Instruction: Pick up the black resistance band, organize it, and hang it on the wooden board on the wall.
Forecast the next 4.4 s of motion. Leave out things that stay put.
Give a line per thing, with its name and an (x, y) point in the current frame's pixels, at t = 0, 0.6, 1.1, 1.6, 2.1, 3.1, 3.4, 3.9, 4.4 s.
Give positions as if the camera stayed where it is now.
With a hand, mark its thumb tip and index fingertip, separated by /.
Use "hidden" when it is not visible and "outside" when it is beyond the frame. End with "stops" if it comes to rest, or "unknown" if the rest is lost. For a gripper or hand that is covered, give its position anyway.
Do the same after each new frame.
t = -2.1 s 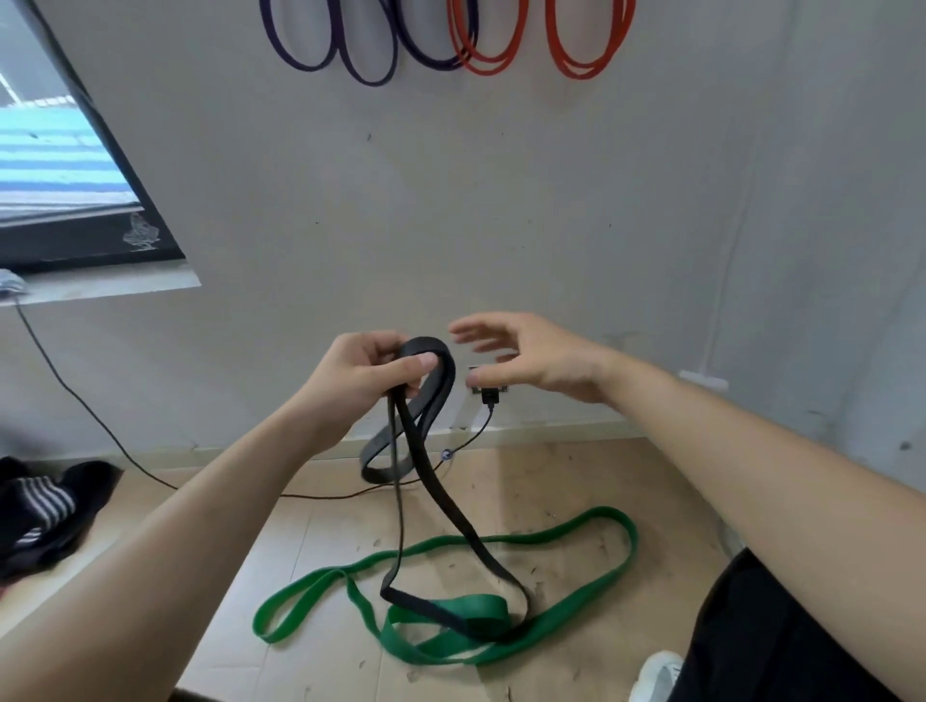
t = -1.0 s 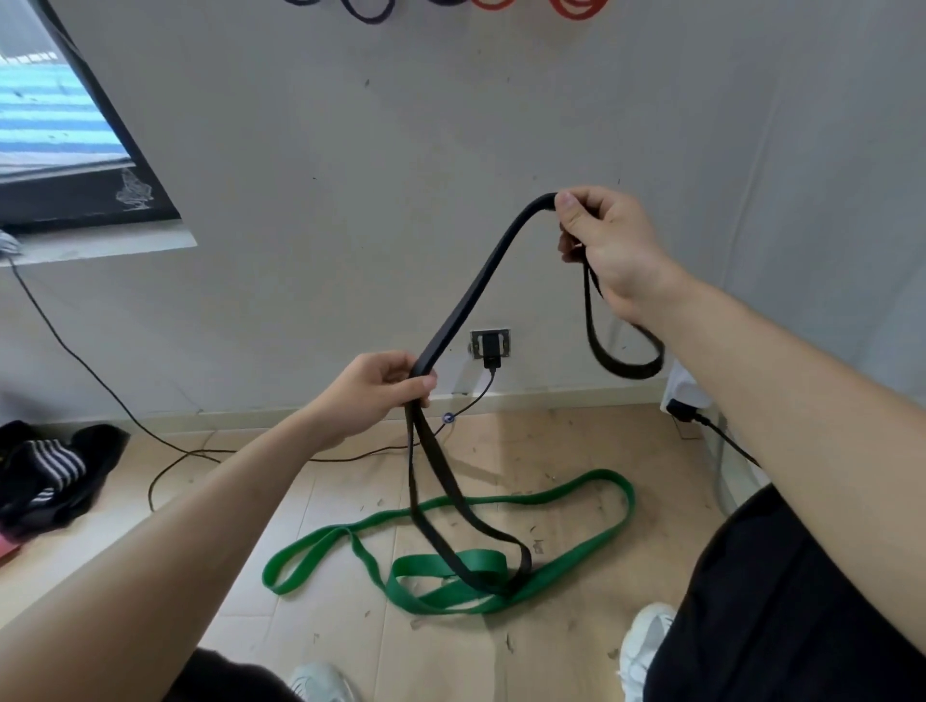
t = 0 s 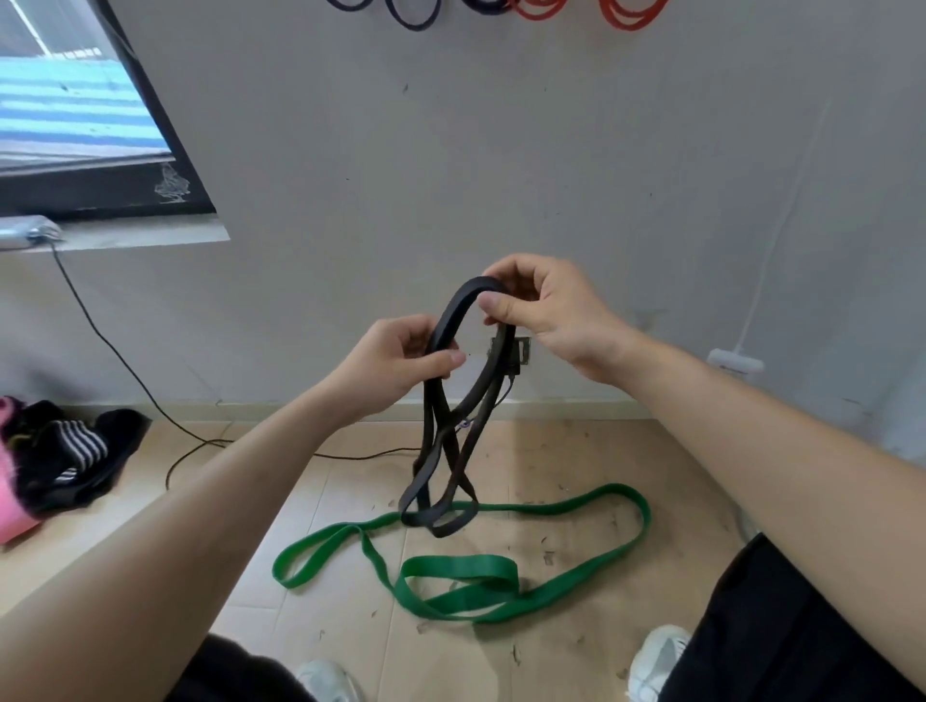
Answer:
black resistance band: (453, 376) (475, 291) (490, 296) (498, 280) (545, 378) (643, 323) (594, 391) (543, 405) (487, 386)
left hand: (460, 361)/(458, 355) (448, 310)/(455, 308) (452, 378)/(458, 379) (426, 332)/(445, 337) (465, 386)/(471, 367) (416, 376)/(408, 352) (454, 396)/(449, 365) (494, 358)/(493, 365) (381, 284)/(392, 299)
right hand: (481, 303)/(480, 292) (515, 325)/(512, 300) (511, 284)/(514, 291) (529, 307)/(531, 294) (488, 316)/(491, 319) (604, 232)/(609, 241) (552, 288)/(548, 282) (506, 368)/(499, 349) (519, 439)/(514, 433)

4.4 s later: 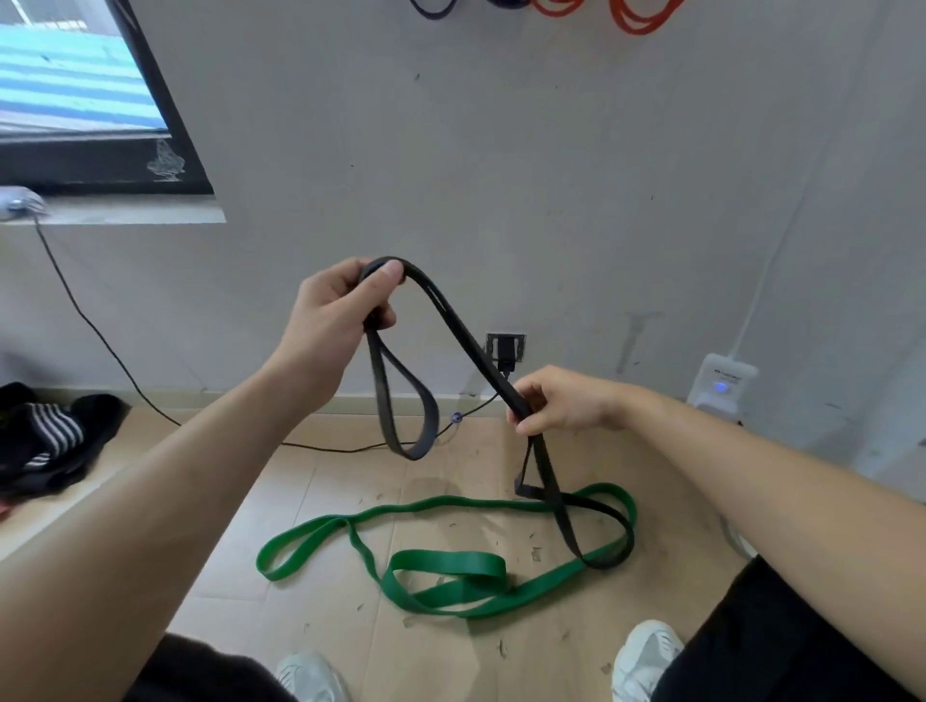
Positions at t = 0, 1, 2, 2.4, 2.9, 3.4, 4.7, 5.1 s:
black resistance band: (492, 376) (499, 371) (476, 357) (466, 344) (460, 355) (462, 361) (502, 310) (476, 292)
left hand: (393, 269)/(403, 285) (473, 360)/(474, 336) (502, 373)/(495, 356) (493, 376)/(484, 356) (492, 371)/(489, 361) (489, 387)/(488, 366) (501, 374)/(502, 359) (457, 308)/(466, 292)
right hand: (519, 432)/(515, 425) (486, 263)/(471, 241) (539, 234)/(535, 214) (582, 240)/(578, 220) (550, 382)/(522, 333) (501, 348)/(500, 344) (608, 226)/(590, 234) (587, 345)/(585, 346)

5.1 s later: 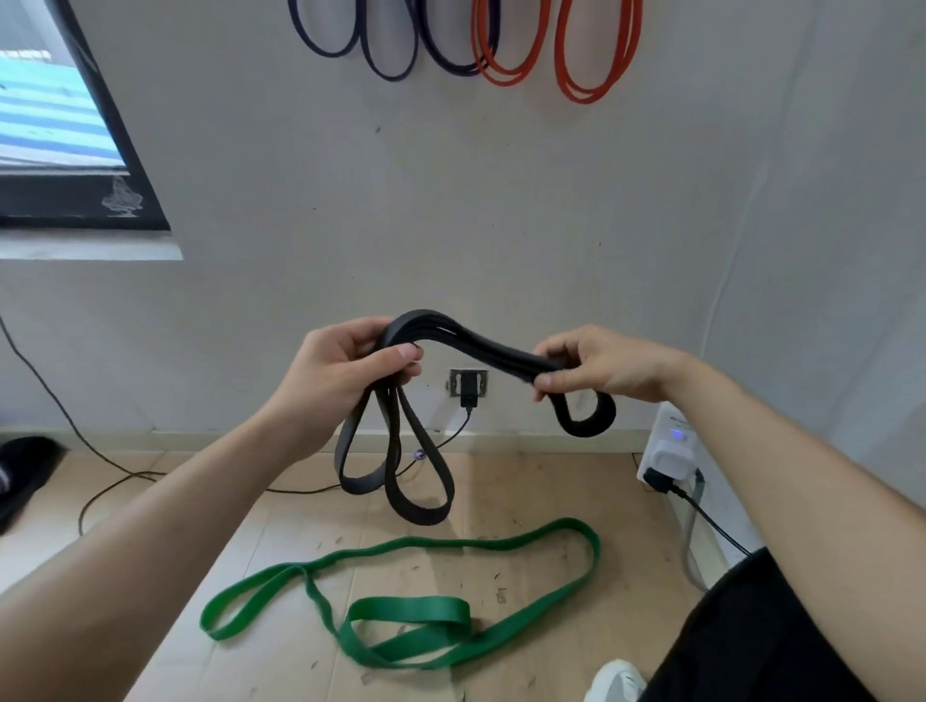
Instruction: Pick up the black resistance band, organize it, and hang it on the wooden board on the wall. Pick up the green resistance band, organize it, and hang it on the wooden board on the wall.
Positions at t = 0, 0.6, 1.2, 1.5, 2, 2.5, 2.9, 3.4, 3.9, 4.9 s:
black resistance band: (434, 333) (424, 380) (581, 85) outside outside outside outside (638, 26) stops
left hand: (410, 353)/(418, 337) (427, 347)/(437, 323) (537, 92)/(529, 57) outside outside outside outside outside (442, 425)/(450, 421) (408, 575)/(401, 588)
right hand: (538, 386)/(536, 387) (443, 366)/(436, 344) (571, 77)/(572, 45) outside outside outside outside outside (508, 377)/(506, 374) (459, 633)/(452, 587)

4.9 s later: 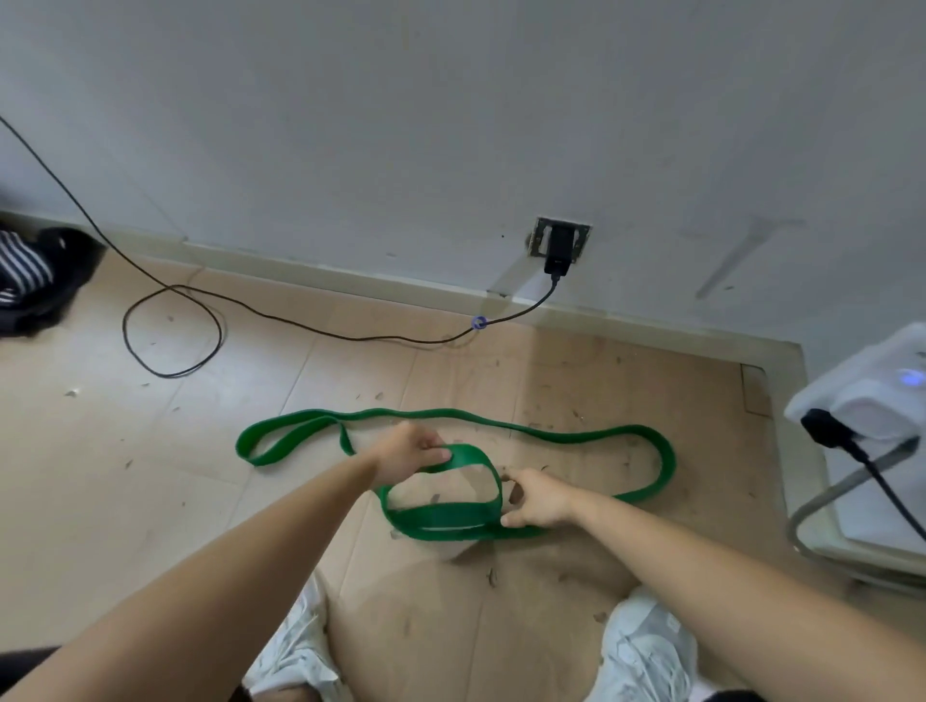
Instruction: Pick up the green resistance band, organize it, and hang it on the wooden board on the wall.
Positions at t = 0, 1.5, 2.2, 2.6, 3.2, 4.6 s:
green resistance band: (456, 470) (409, 375) (526, 502) (684, 402) (491, 310) (538, 224)
left hand: (448, 456)/(439, 467) (293, 252)/(304, 267) (648, 296)/(608, 200) (644, 290)/(621, 276) (581, 159)/(563, 133) (580, 264)/(511, 246)
right hand: (497, 523)/(494, 472) (653, 278)/(656, 259) outside outside (883, 132)/(853, 61) outside

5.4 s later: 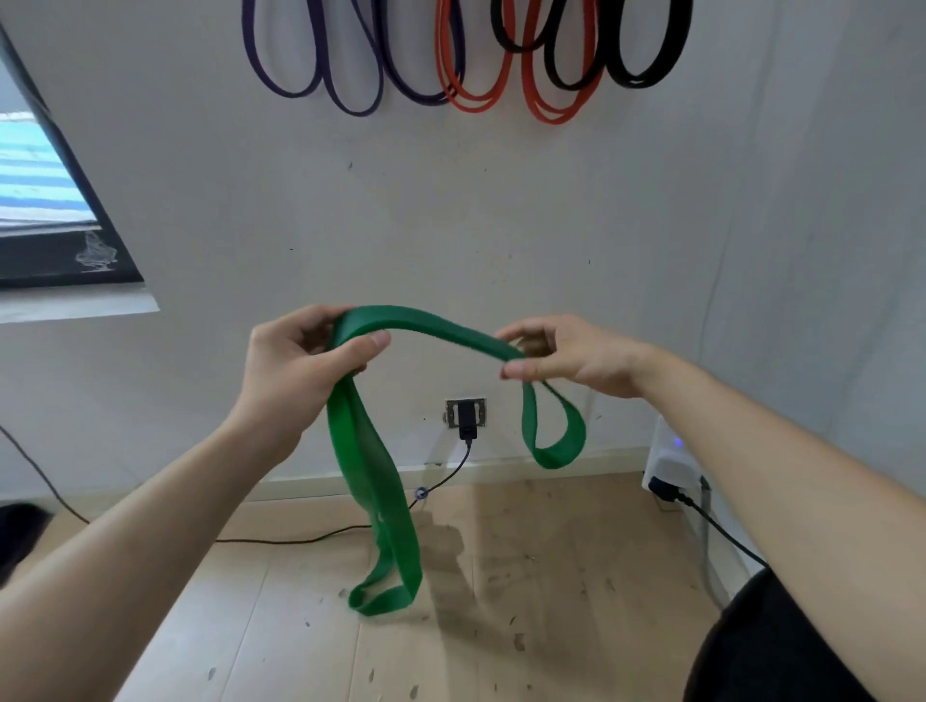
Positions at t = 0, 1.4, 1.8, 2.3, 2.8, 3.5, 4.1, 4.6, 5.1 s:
green resistance band: (362, 362) (415, 411) (405, 356) (400, 506) (425, 384) (403, 432) (413, 510) (467, 364) (432, 422)
left hand: (385, 336)/(373, 319) (434, 456)/(415, 435) (398, 398)/(392, 377) (429, 409)/(428, 382) (413, 493)/(403, 479) (426, 403)/(422, 379) (424, 441)/(413, 411) (423, 436)/(413, 420) (413, 379)/(410, 379)
right hand: (508, 373)/(493, 352) (497, 299)/(492, 294) (516, 392)/(506, 378) (438, 424)/(429, 405) (450, 362)/(440, 349) (462, 448)/(456, 431) (429, 412)/(423, 381) (488, 317)/(487, 298) (498, 424)/(479, 399)

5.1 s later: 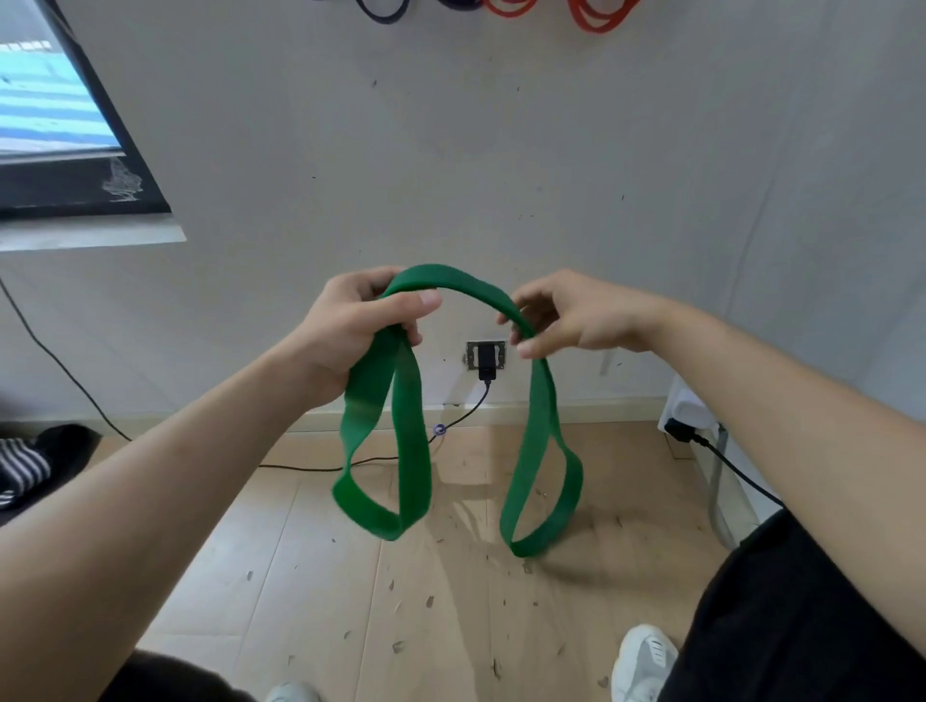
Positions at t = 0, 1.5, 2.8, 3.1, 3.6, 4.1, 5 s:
green resistance band: (456, 347) (500, 344) (499, 410) (502, 416) (542, 370) (478, 416) (535, 369)
left hand: (439, 299)/(437, 301) (441, 322)/(444, 323) (433, 370)/(469, 331) (493, 356)/(479, 320) (425, 341)/(446, 322) (457, 329)/(466, 295) (442, 390)/(442, 353)
right hand: (521, 353)/(503, 329) (538, 316)/(521, 301) (479, 285)/(473, 282) (480, 277)/(474, 270) (510, 280)/(498, 267) (449, 351)/(434, 309) (548, 214)/(545, 207)

